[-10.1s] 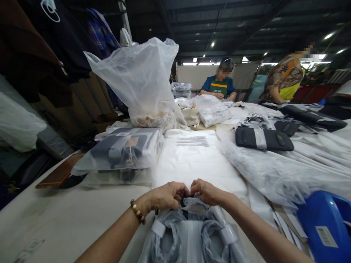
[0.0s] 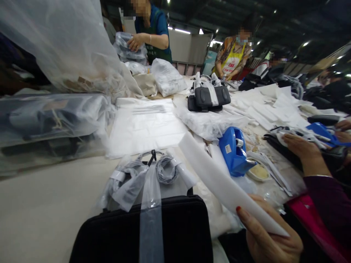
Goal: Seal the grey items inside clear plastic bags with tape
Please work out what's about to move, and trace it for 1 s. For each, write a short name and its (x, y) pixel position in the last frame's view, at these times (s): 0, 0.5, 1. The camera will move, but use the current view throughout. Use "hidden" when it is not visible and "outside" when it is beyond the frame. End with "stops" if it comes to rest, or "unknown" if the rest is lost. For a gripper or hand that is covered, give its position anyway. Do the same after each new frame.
white foam strip: (228, 186) (211, 186) (192, 185)

